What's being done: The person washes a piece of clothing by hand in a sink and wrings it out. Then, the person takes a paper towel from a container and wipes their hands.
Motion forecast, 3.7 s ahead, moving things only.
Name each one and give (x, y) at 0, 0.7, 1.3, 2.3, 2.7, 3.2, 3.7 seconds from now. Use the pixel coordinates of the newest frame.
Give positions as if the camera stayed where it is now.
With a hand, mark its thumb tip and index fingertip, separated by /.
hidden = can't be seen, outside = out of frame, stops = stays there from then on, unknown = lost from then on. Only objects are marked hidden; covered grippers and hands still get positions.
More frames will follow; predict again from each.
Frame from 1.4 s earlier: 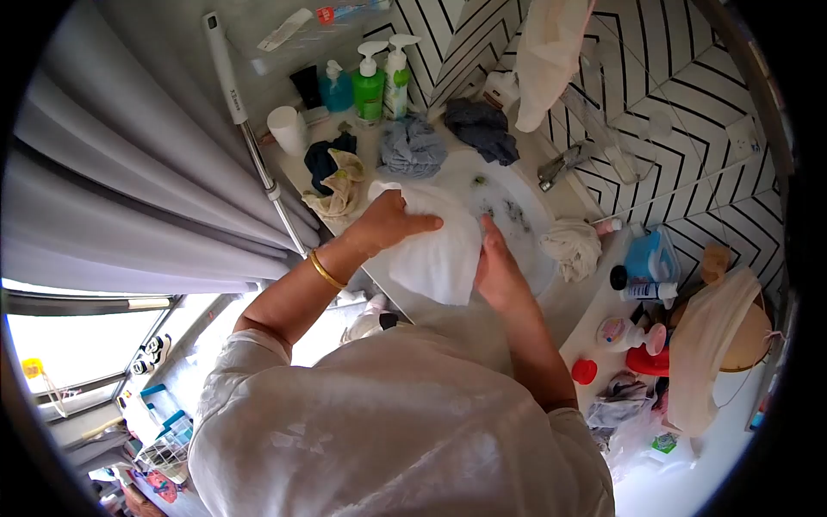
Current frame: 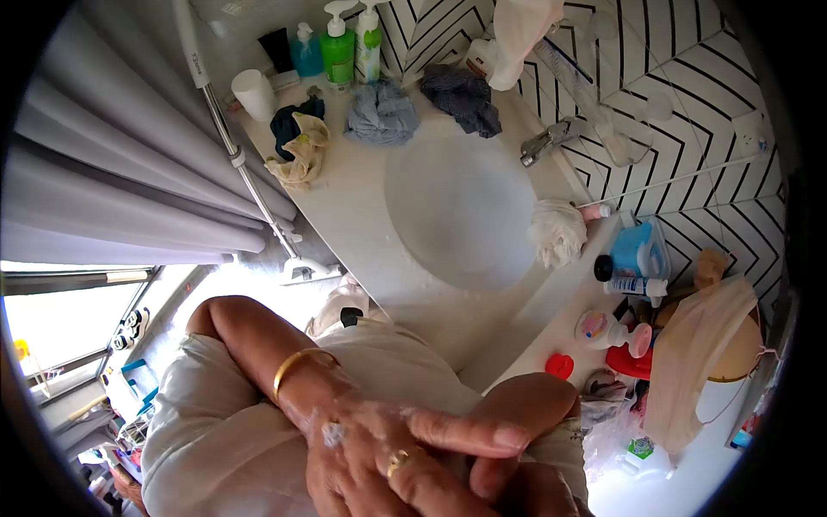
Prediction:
white paper towel: hidden hidden (462, 346) hidden hidden hidden (470, 438)
left hand: outside outside/(520, 478) (473, 410)/(498, 283) outside (504, 494)/(543, 481) (494, 408)/(461, 415) (527, 386)/(461, 400)
right hand: outside/(615, 461) outside/(522, 374) (414, 327)/(476, 220) (599, 504)/(641, 474) outside/(579, 515) outside (510, 455)/(540, 414)

